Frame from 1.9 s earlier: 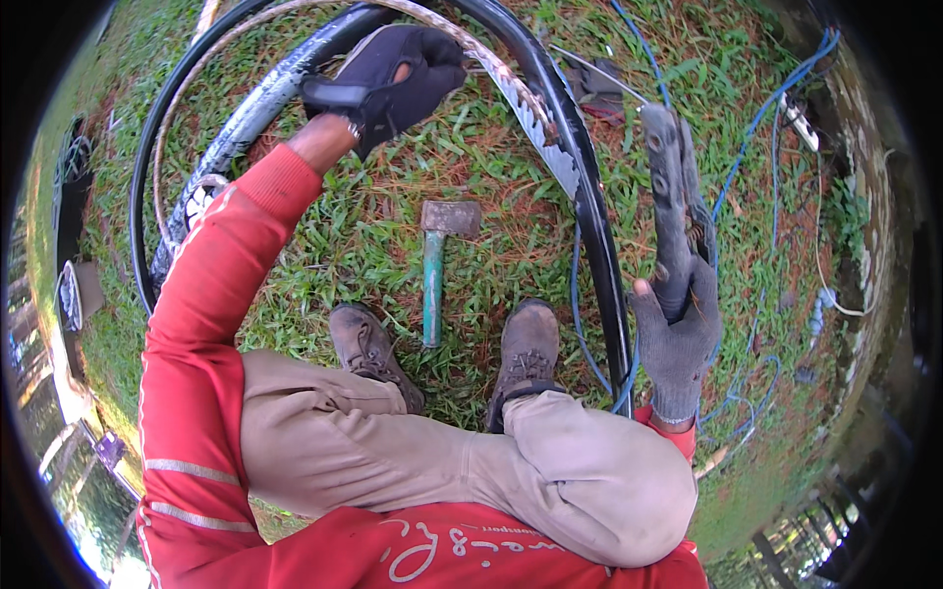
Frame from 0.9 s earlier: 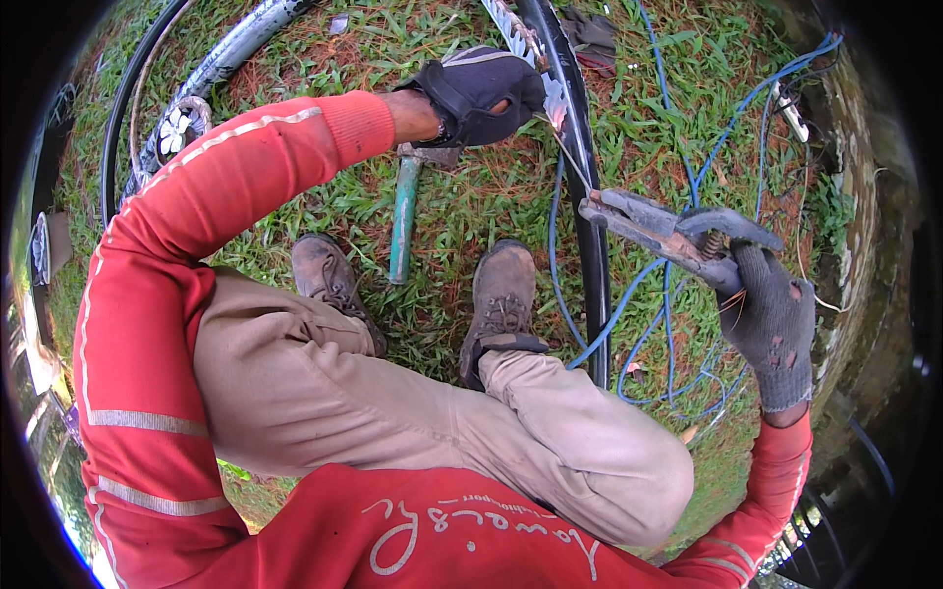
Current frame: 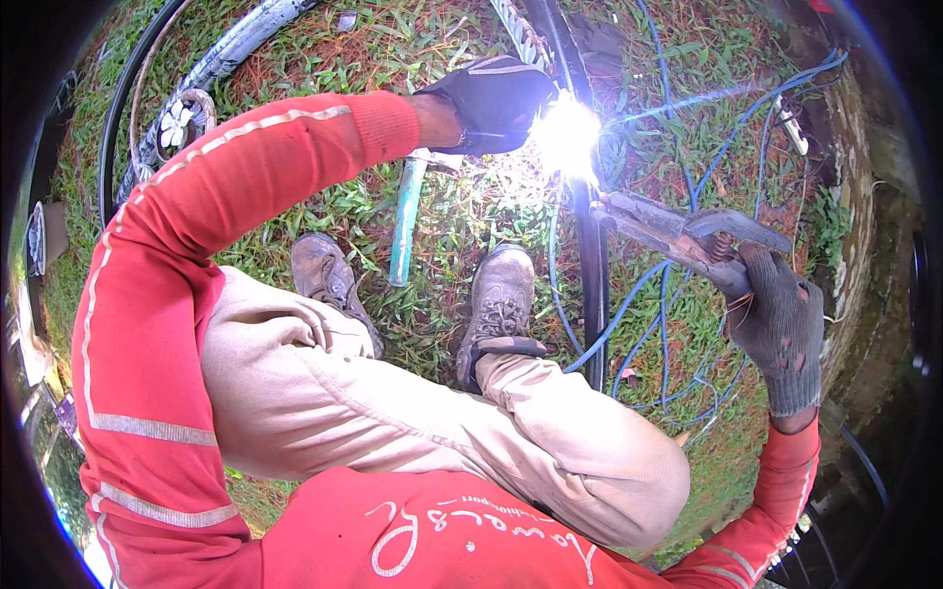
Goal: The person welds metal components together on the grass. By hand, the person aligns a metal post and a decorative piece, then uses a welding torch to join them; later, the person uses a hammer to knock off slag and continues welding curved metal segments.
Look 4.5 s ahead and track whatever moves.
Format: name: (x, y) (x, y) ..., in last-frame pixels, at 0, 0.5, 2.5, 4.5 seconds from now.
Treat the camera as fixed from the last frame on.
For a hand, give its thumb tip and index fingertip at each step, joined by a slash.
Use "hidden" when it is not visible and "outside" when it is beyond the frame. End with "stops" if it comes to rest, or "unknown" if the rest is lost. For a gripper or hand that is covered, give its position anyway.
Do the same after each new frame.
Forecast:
left hand: (496, 123)/(509, 116) (504, 120)/(520, 111) (539, 112)/(547, 107) (474, 95)/(476, 84)

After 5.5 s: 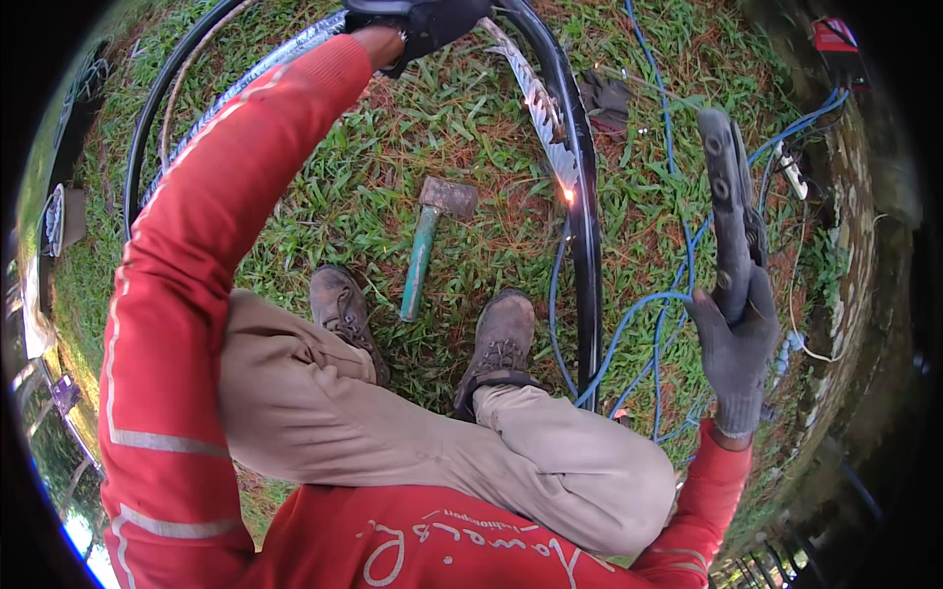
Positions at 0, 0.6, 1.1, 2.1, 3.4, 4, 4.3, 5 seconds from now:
welding electrode holder: (732, 209) (610, 147) (604, 153) (605, 153) (601, 154) (606, 152) (602, 156) (690, 167)
short thin metal filler rod: hidden (488, 60) (496, 60) (495, 66) hidden (499, 62) (502, 63) (513, 31)
left hand: (493, 19)/(497, 18) (474, 69)/(470, 66) (487, 68)/(484, 65) (488, 70)/(481, 70) unknown
right hand: (701, 300)/(720, 274) (609, 210)/(624, 193) (604, 212)/(618, 197) (601, 211)/(623, 197) (603, 214)/(621, 196) (601, 212)/(621, 193) (599, 214)/(619, 195) (657, 225)/(679, 212)

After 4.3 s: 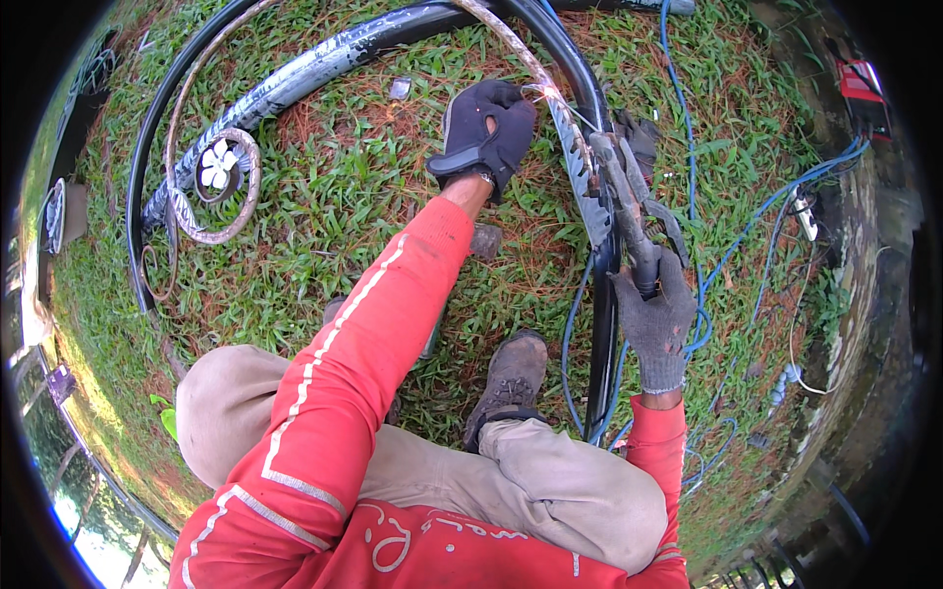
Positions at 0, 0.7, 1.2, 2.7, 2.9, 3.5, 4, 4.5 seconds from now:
welding electrode holder: (632, 211) (717, 227) (673, 215) (669, 218) (667, 217) (677, 218) (665, 214) (666, 215)
short thin metal filler rod: (535, 97) (551, 65) (596, 89) hidden hidden (599, 90) stops
left hand: (530, 102)/(518, 97) (532, 69)/(521, 57) (591, 89)/(583, 80) unknown
right hand: (623, 271)/(645, 253) (678, 284)/(700, 272) (654, 278)/(673, 256) (647, 276)/(669, 269) (649, 274)/(667, 259) (653, 272)/(671, 255) (647, 274)/(665, 250) (648, 272)/(666, 250)

